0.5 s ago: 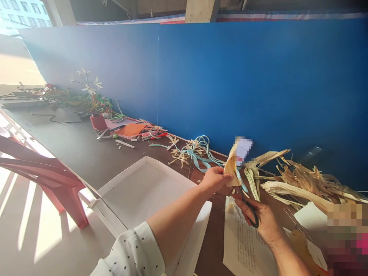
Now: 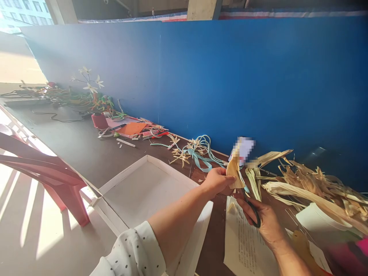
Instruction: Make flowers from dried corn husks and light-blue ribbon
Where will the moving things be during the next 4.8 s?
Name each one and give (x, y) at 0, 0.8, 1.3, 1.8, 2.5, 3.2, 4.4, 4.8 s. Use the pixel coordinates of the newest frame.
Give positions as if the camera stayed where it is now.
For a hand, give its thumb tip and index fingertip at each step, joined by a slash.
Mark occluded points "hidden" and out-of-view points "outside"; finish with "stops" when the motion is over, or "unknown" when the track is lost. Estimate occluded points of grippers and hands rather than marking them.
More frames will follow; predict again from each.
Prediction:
dried corn husk piece: (234, 169) (224, 165) (227, 167) (231, 172) (231, 172) (229, 173) (233, 174) (232, 174)
left hand: (236, 179)/(233, 178) (232, 169)/(229, 169) (232, 172)/(232, 174) (232, 177)/(231, 179) (232, 179)/(233, 178) (229, 173)/(226, 174) (233, 174)/(232, 176) (234, 175)/(232, 176)

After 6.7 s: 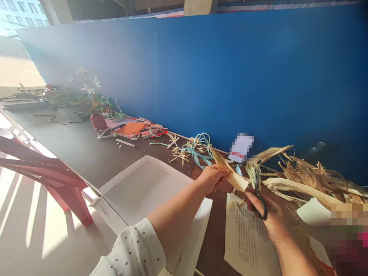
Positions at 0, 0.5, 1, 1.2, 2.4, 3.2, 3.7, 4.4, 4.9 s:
dried corn husk piece: (229, 172) (237, 184) (247, 185) (252, 186) (249, 177) (231, 161) (227, 155) (234, 161) (234, 162)
black-handled scissors: (258, 194) (264, 195) (266, 193) (277, 193) (263, 191) (249, 194) (240, 202) (247, 198) (249, 198)
left hand: (232, 170)/(228, 173) (235, 185)/(231, 187) (245, 195)/(239, 193) (247, 196)/(241, 194) (243, 181)/(237, 183) (229, 170)/(224, 173) (225, 166)/(223, 169) (233, 171)/(229, 174) (233, 172)/(230, 175)
right hand: (247, 192)/(244, 193) (245, 195)/(249, 187) (250, 193)/(252, 186) (258, 192)/(259, 188) (249, 186)/(252, 183) (243, 190)/(238, 194) (232, 198)/(229, 197) (236, 193)/(241, 207) (240, 193)/(246, 209)

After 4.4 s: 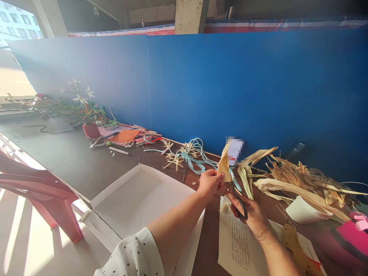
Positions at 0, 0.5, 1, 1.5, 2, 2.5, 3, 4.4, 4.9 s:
dried corn husk piece: (224, 165) (225, 166) (225, 165) (225, 166) (228, 170) (228, 170) (228, 169) (230, 168) (232, 172)

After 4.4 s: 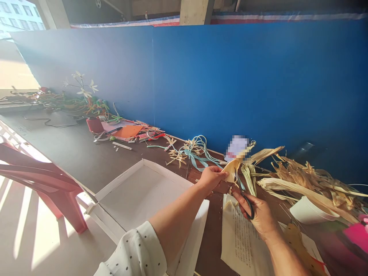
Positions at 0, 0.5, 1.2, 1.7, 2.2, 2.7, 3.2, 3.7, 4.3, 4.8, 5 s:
right hand: (235, 194)/(239, 208) (237, 193)/(242, 209) (235, 195)/(244, 209) (237, 194)/(244, 209) (237, 194)/(243, 211) (234, 198)/(227, 197) (234, 197)/(228, 197) (235, 199)/(231, 202) (234, 198)/(230, 196) (234, 197)/(236, 205) (234, 197)/(230, 196)

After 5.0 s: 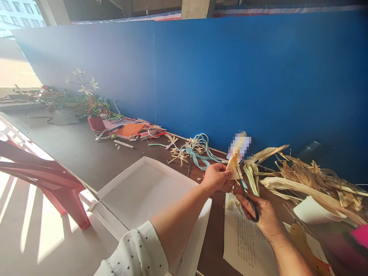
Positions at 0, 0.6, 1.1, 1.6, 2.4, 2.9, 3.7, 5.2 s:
dried corn husk piece: (235, 162) (238, 164) (233, 165) (236, 169) (234, 171) (234, 172) (233, 172) (250, 186)
black-handled scissors: (246, 195) (247, 196) (245, 196) (246, 197) (246, 197) (246, 197) (246, 199) (266, 192)
left hand: (233, 172)/(230, 175) (235, 175)/(233, 177) (232, 171)/(230, 172) (234, 174)/(232, 176) (233, 175)/(232, 176) (233, 175)/(235, 178) (233, 174)/(233, 177) (243, 189)/(241, 192)
right hand: (237, 196)/(233, 195) (238, 195)/(235, 194) (236, 196)/(234, 198) (236, 196)/(234, 197) (237, 196)/(242, 210) (237, 194)/(246, 211) (236, 195)/(241, 208) (248, 190)/(252, 188)

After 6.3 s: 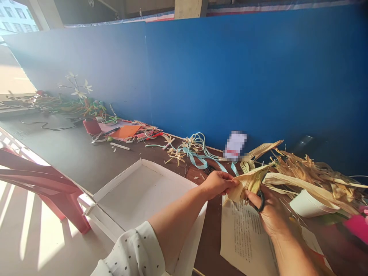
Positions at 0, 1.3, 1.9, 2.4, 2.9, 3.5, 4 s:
dried corn husk piece: (247, 182) (243, 184) (244, 179) (224, 168) (247, 180) (244, 187) (244, 180)
black-handled scissors: (260, 195) (254, 196) (252, 196) (246, 190) (255, 191) (270, 186) (268, 187)
left hand: (242, 183)/(236, 184) (247, 187)/(238, 186) (243, 186)/(237, 186) (223, 170)/(222, 172) (240, 183)/(238, 184) (242, 192)/(235, 190) (241, 185)/(229, 184)
right hand: (245, 191)/(245, 180) (239, 194)/(239, 182) (237, 196)/(236, 187) (234, 194)/(235, 184) (243, 186)/(244, 183) (251, 187)/(257, 182) (251, 184)/(254, 183)

